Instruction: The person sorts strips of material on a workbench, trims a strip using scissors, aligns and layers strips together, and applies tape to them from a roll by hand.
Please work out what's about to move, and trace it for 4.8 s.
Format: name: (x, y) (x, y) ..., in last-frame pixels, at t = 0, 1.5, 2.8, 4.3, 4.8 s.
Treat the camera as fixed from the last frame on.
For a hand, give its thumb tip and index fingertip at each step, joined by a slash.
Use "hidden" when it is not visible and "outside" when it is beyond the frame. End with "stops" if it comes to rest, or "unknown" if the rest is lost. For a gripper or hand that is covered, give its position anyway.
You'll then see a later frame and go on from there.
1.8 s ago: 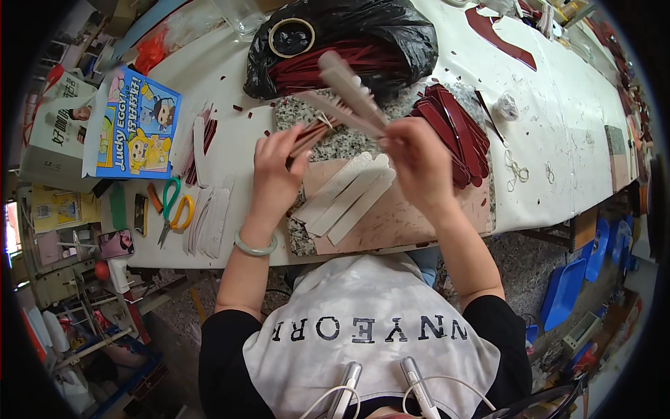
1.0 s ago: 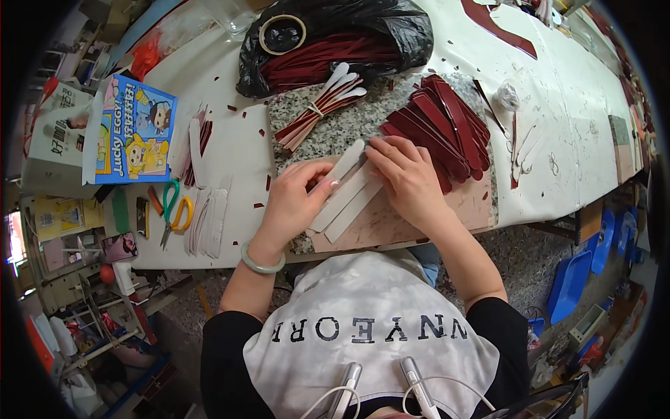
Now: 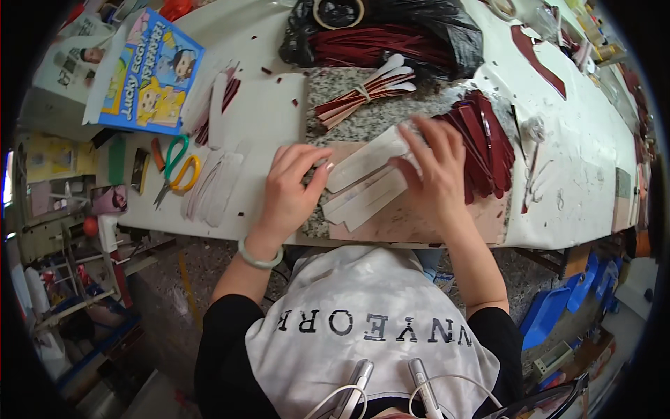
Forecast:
white strip with blue handwriting: hidden hidden (354, 180) (363, 141) (363, 141)
stack of dark red strips with white backs: (368, 157) (384, 177) (402, 184) (353, 215) (348, 214)
single dark red strip with white back: hidden hidden hidden (339, 174) (360, 164)
left hand: (328, 170)/(329, 156) (374, 187)/(372, 157) (322, 202)/(317, 169) (314, 187)/(306, 153) (310, 189)/(306, 161)
right hand: (401, 160)/(404, 132) (403, 199)/(411, 178) (408, 206)/(412, 190) (364, 185)/(354, 164) (379, 210)/(371, 189)

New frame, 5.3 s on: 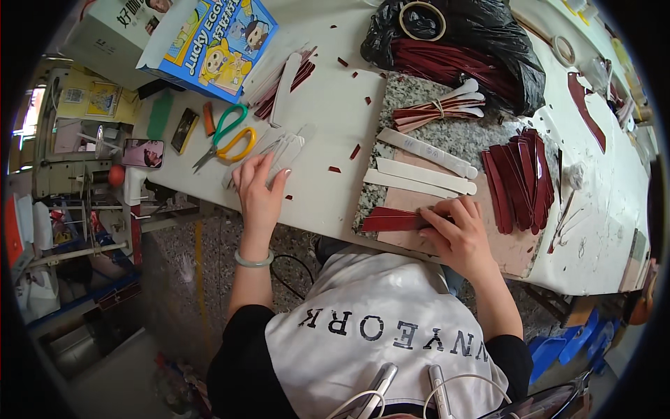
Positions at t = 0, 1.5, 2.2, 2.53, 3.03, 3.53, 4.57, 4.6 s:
stack of dark red strips with white backs: (403, 220) (410, 219) (404, 221) (405, 221) (403, 226) (409, 225) (397, 196) (397, 203)
left hand: (283, 172)/(274, 155) (368, 226)/(382, 210) (374, 224)/(387, 195) (373, 225)/(387, 199) (374, 230)/(391, 212) (425, 243)/(438, 209) (415, 222)/(419, 192) (415, 228)/(419, 195)
right hand: (429, 235)/(428, 213) (448, 240)/(445, 227) (439, 241)/(441, 216) (442, 233)/(443, 216) (427, 248)/(434, 235) (421, 241)/(436, 231) (426, 232)/(431, 224) (424, 235)/(430, 226)

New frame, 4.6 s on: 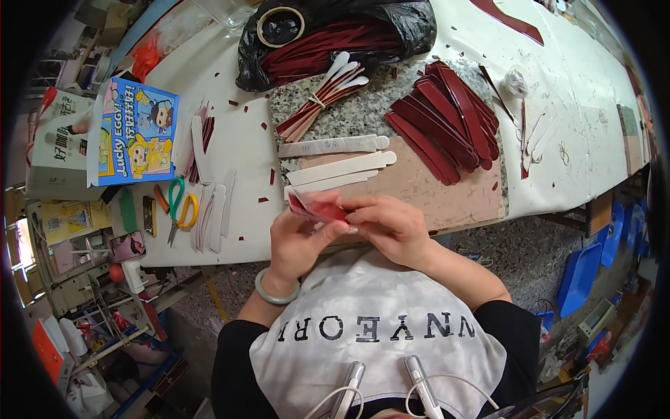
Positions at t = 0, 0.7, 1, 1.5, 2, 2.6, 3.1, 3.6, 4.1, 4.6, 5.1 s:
stack of dark red strips with white backs: (318, 208) (275, 213) (291, 209) (300, 196) (313, 191) (297, 180) (273, 245) (268, 198) (258, 181) (291, 169) (328, 201)
single dark red strip with white back: (341, 168) (338, 168) (325, 148) (317, 174) (352, 174) (319, 191) (292, 195) (266, 198) (259, 181) hidden hidden
single white strip with rounded tip: (337, 180) (337, 180) (337, 180) (337, 180) (337, 180) (337, 180) (337, 180) (337, 180) (325, 169) (299, 157) hidden
left hand: (340, 225)/(332, 193) (276, 224)/(288, 200) (292, 219)/(311, 198) (306, 209)/(321, 187) (317, 197)/(323, 176) (294, 200)/(300, 177) (278, 244)/(286, 218) (261, 211)/(275, 182) (239, 183)/(259, 159) (273, 173)/(292, 142) (357, 212)/(347, 186)
right hand: (356, 226)/(355, 217) (374, 172)/(356, 156) (362, 179)/(350, 163) (346, 207)/(336, 189) (380, 181)/(348, 186) (323, 223)/(315, 205) (316, 239)/(302, 210) (340, 218)/(334, 194) (347, 184)/(345, 173) (330, 189)/(328, 188) (360, 203)/(357, 188)

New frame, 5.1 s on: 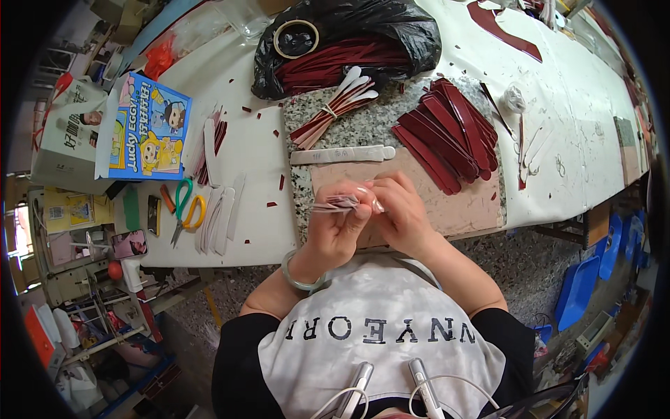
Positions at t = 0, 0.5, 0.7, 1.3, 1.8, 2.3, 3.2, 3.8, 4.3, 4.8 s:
scissors with green and yellow handles: (183, 213) (183, 213) (183, 213) (183, 213) (183, 213) (185, 215) (188, 288) (194, 290) (204, 297) (214, 302)
stack of dark red strips with white backs: (339, 203) (332, 210) (343, 198) (343, 209) (269, 241) (200, 287) (178, 296) (173, 298) (190, 310) (202, 317)
left hand: (367, 212)/(359, 189) (364, 207)/(348, 198) (371, 207)/(356, 190) (331, 197)/(360, 175) (277, 245)/(264, 227) (203, 289)/(187, 282) (182, 291)/(164, 286) (181, 299)/(161, 294) (189, 311)/(174, 304) (201, 317)/(190, 313)
right hand: (368, 208)/(366, 193) (362, 222)/(359, 204) (365, 224)/(365, 208) (354, 253)/(347, 244) (282, 239)/(258, 233) (204, 207)/(187, 204) (187, 294)/(216, 281) (194, 305)/(216, 286) (207, 310)/(216, 288) (215, 315)/(235, 295)

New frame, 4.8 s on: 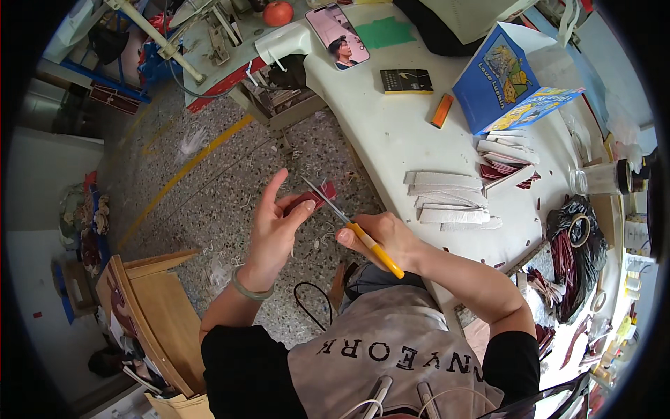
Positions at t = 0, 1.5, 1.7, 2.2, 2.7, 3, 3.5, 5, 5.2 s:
scissors with green and yellow handles: (356, 229) (414, 125) stops
stack of dark red strips with white backs: (301, 201) (423, 233) (439, 234) (462, 246) (489, 242) (459, 253) (441, 261) (448, 255) (446, 255)
left hand: (309, 205)/(288, 172) (415, 213)/(434, 203) (424, 213)/(442, 202) (433, 238)/(442, 224) (460, 257)/(461, 226) (462, 251)/(464, 244) (445, 252)/(445, 250) (449, 249)/(447, 248) (449, 250)/(449, 241)
right hand: (337, 237)/(361, 241) (429, 240)/(431, 226) (448, 245)/(447, 234) (474, 259)/(479, 252) (497, 258)/(498, 241) (470, 260)/(467, 250) (460, 255)/(453, 247) (462, 264)/(456, 247) (467, 262)/(460, 250)

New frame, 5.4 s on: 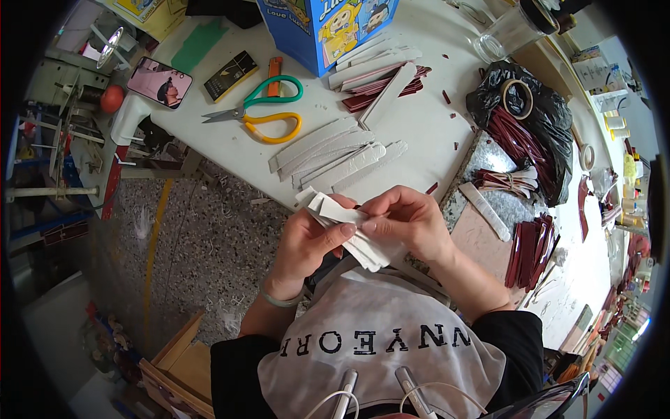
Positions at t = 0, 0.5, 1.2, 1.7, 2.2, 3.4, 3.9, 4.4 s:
rubber-banded bundle of strips: (507, 180) (507, 180) (507, 180) (507, 180) (507, 180) (507, 180) (507, 180) (511, 197)
white strip with blue handwriting: (485, 211) (485, 211) (485, 211) (485, 211) (485, 211) (470, 218) (510, 253) hidden
stack of dark red strips with white backs: (349, 227) (344, 225) (333, 223) (328, 222) (350, 229) hidden hidden hidden
left hand: (347, 222)/(351, 201) (335, 219)/(342, 204) (322, 221)/(327, 205) (311, 223)/(316, 212) (347, 232)/(344, 213) (355, 180)/(367, 159) (356, 191)/(366, 165) (347, 189)/(355, 168)
right hand: (372, 224)/(370, 212) (374, 219)/(372, 204) (359, 225)/(353, 214) (364, 218)/(359, 209) (390, 244)/(387, 224) (470, 235)/(478, 224) (511, 269)/(517, 262) (507, 205)/(512, 202)

